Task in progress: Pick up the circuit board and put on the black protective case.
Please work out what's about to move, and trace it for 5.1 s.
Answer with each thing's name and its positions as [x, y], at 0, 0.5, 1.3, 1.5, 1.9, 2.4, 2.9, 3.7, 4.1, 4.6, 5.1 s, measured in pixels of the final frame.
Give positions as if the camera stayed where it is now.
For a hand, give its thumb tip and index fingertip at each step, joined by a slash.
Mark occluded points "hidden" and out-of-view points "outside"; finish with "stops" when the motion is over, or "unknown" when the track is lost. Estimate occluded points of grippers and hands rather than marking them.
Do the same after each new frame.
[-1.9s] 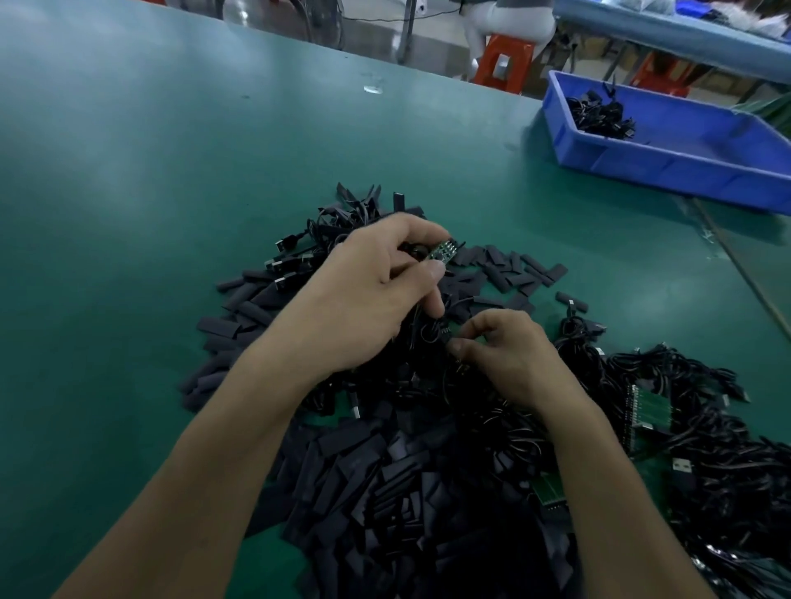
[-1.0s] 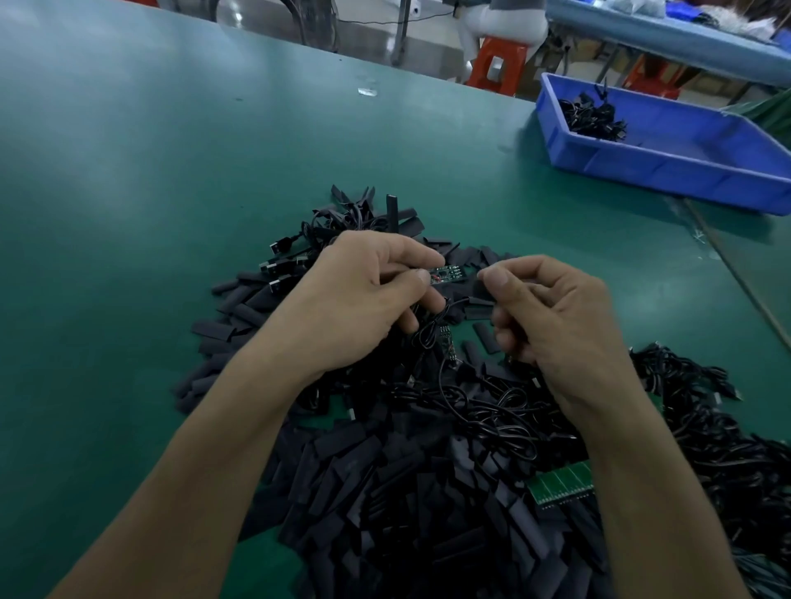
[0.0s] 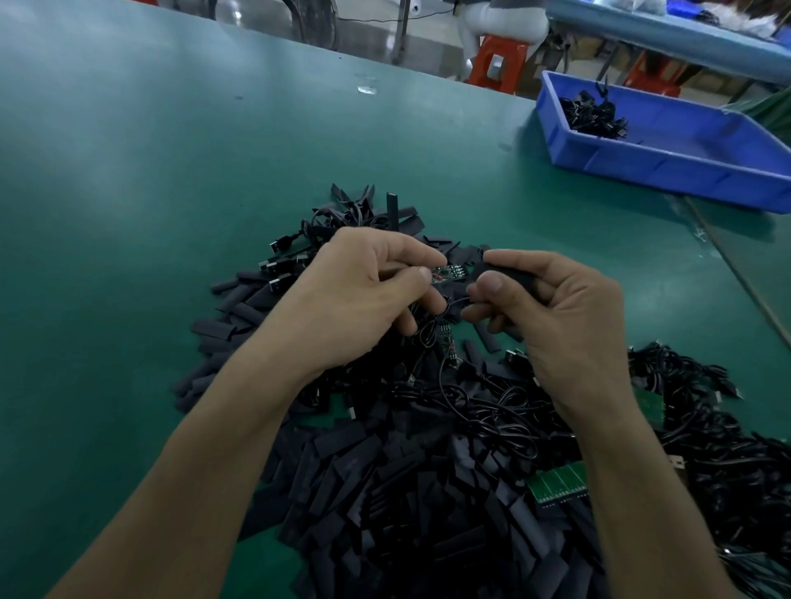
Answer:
small circuit board with black cable: [450, 273] [455, 270] [448, 289] [452, 286] [452, 287] [450, 285] [452, 290] [452, 294] [449, 298] [465, 272] [444, 221]
black protective sleeve: [507, 277] [503, 275] [489, 293] [495, 289] [493, 290] [494, 289] [491, 292] [487, 297] [484, 297] [482, 258] [462, 208]
left hand: [420, 271]/[444, 265] [426, 268]/[451, 266] [435, 286]/[434, 276] [442, 284]/[422, 302] [449, 287]/[434, 315] [442, 292]/[434, 314] [442, 289]/[439, 314] [445, 291]/[437, 320] [447, 297]/[438, 322] [453, 283]/[454, 306] [435, 229]/[438, 253]
right hand: [484, 275]/[484, 256] [482, 266]/[482, 263] [463, 292]/[458, 273] [464, 285]/[469, 271] [461, 294]/[462, 270] [471, 286]/[466, 272] [470, 292]/[470, 277] [473, 292]/[465, 280] [463, 293]/[458, 281] [478, 263]/[496, 243] [500, 265]/[502, 250]

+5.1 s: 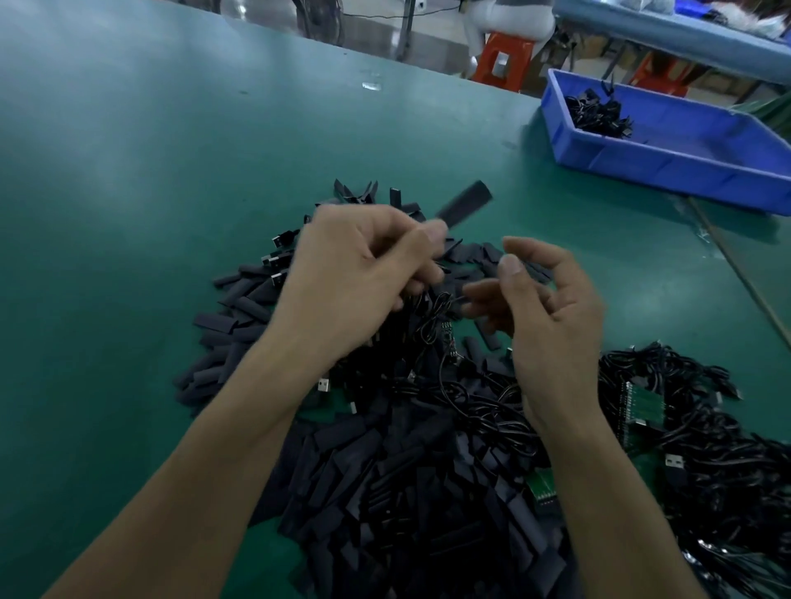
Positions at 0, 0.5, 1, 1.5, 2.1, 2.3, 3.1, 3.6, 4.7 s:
small circuit board with black cable: [447, 217] [356, 156] hidden hidden hidden hidden hidden hidden hidden
black protective sleeve: [465, 204] [357, 142] hidden hidden hidden hidden hidden hidden hidden
small circuit board with black cable: [451, 340] [499, 277] [551, 209] [467, 263] [453, 269] [441, 261] [432, 265] [435, 265] [449, 260]
black protective sleeve: hidden hidden hidden hidden hidden hidden hidden [490, 289] [503, 273]
left hand: [438, 225]/[441, 249] [369, 150]/[362, 179] [451, 138]/[431, 197] [460, 254]/[458, 289] [434, 257]/[436, 288] [422, 253]/[428, 273] [410, 250]/[421, 255] [409, 250]/[425, 254] [420, 246]/[434, 255]
right hand: [502, 262]/[504, 247] [438, 335]/[438, 330] [528, 214]/[535, 222] [478, 255]/[466, 285] [444, 344]/[444, 328] [448, 339]/[444, 322] [442, 354]/[439, 339] [467, 296]/[475, 269] [483, 266]/[492, 251]

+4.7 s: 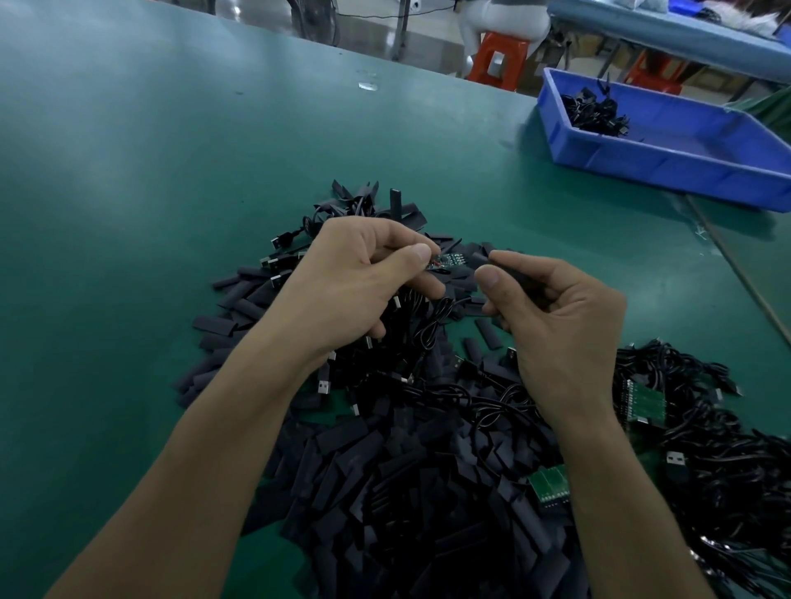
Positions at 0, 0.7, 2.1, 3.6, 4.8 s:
small circuit board with black cable: [450, 261] [442, 281] [449, 274] [465, 248] hidden
black protective sleeve: [504, 273] [487, 286] [486, 282] [494, 235] hidden
left hand: [420, 247]/[435, 256] [424, 259]/[442, 269] [435, 258]/[433, 297] [457, 257]/[462, 286] [396, 164]/[379, 203]
right hand: [484, 266]/[493, 250] [469, 291]/[473, 265] [469, 281]/[470, 263] [481, 244]/[513, 202] [543, 353]/[524, 349]

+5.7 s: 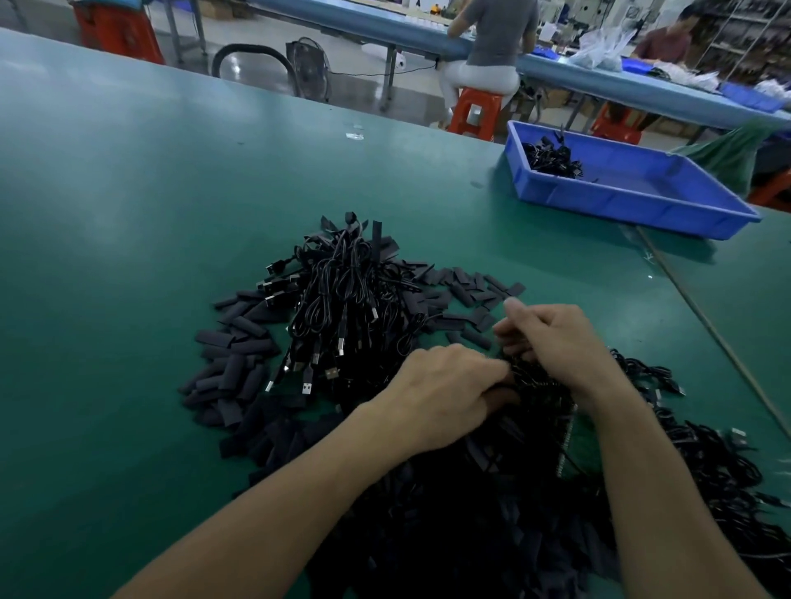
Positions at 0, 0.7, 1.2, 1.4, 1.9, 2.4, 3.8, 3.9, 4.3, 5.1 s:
green circuit board strip with cables: hidden [561, 226] [550, 172] [573, 158] [595, 167] [655, 101] [483, 277] [480, 277] [484, 281] [518, 267]
left hand: [519, 384]/[496, 381] [530, 228]/[519, 219] [556, 329]/[534, 324] [544, 331]/[535, 313] [519, 294]/[524, 313] [537, 347]/[535, 350] [461, 284]/[453, 294] [463, 282]/[456, 294] [467, 284]/[467, 292] [451, 257]/[459, 274]
right hand: [504, 299]/[493, 332] [550, 238]/[559, 249] [543, 184]/[542, 204] [562, 168]/[564, 188] [585, 171]/[584, 185] [635, 117]/[629, 138] [472, 278]/[463, 280] [473, 278]/[459, 283] [475, 285]/[458, 295] [500, 267]/[490, 274]

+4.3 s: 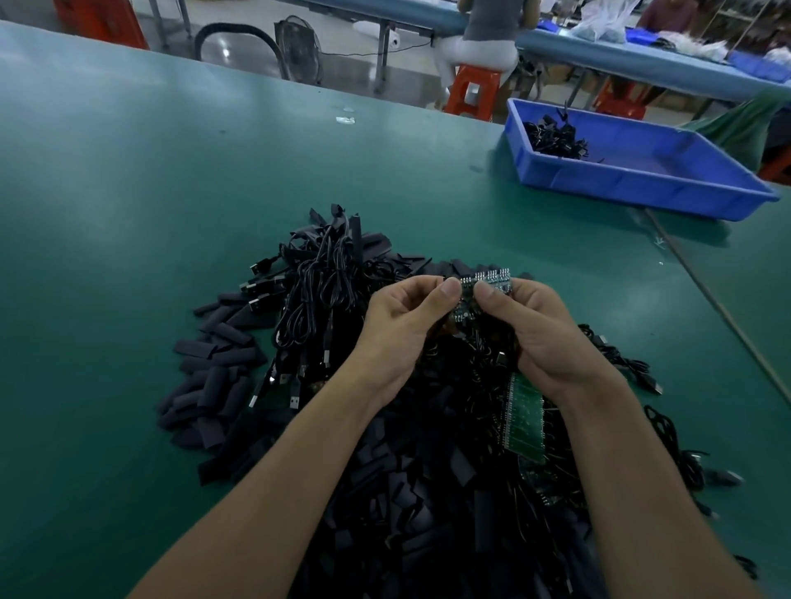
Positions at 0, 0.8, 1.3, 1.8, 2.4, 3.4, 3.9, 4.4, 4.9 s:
green circuit board strip with cables: [486, 283] [525, 265] hidden hidden hidden [419, 342] stops
small circuit board with black cable: hidden [451, 282] [429, 281] [408, 267] [405, 272] [413, 281] [418, 288] [414, 297] [416, 294]
black protective sleeve: hidden hidden hidden hidden [425, 311] [462, 283] [459, 288] [448, 295] [453, 295]
left hand: [467, 286]/[468, 294] [448, 255]/[458, 275] [412, 278]/[438, 270] [389, 273]/[403, 266] [390, 289]/[399, 265] [396, 294]/[404, 272] [398, 295]/[418, 278] [410, 300]/[410, 275] [406, 286]/[406, 310]
right hand: [476, 286]/[457, 297] [504, 264]/[493, 272] [480, 314]/[445, 303] [393, 368]/[410, 361] [423, 309]/[404, 288] [441, 283]/[442, 268] [439, 293]/[439, 270] [428, 297]/[424, 276] [435, 296]/[433, 276]

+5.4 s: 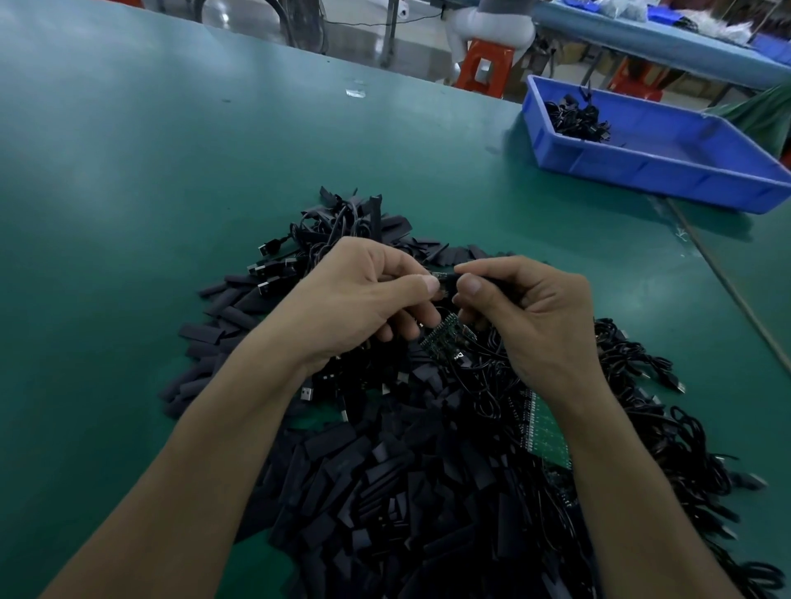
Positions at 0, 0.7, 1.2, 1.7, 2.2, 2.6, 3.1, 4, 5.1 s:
green circuit board strip with cables: [449, 337] [449, 337] [449, 337] [449, 337] [449, 337] [449, 337] [449, 337] [449, 337] [509, 279]
small circuit board with black cable: [442, 282] [440, 284] [443, 286] [440, 282] [438, 288] [445, 276] [446, 269] [362, 172] hidden
black protective sleeve: [486, 283] [480, 288] [483, 293] [479, 288] [477, 291] [473, 263] [465, 254] [360, 160] hidden
left hand: [428, 284]/[433, 302] [430, 286]/[433, 305] [435, 291]/[433, 311] [433, 286]/[428, 308] [437, 293]/[432, 314] [433, 287]/[429, 307] [442, 281]/[443, 303] [370, 190]/[366, 224] [493, 280]/[475, 285]
right hand: [461, 279]/[459, 266] [456, 293]/[456, 263] [455, 290]/[453, 268] [449, 291]/[455, 266] [443, 292]/[445, 258] [463, 260]/[493, 240] [463, 258]/[479, 229] [447, 321]/[455, 297] [503, 280]/[478, 292]

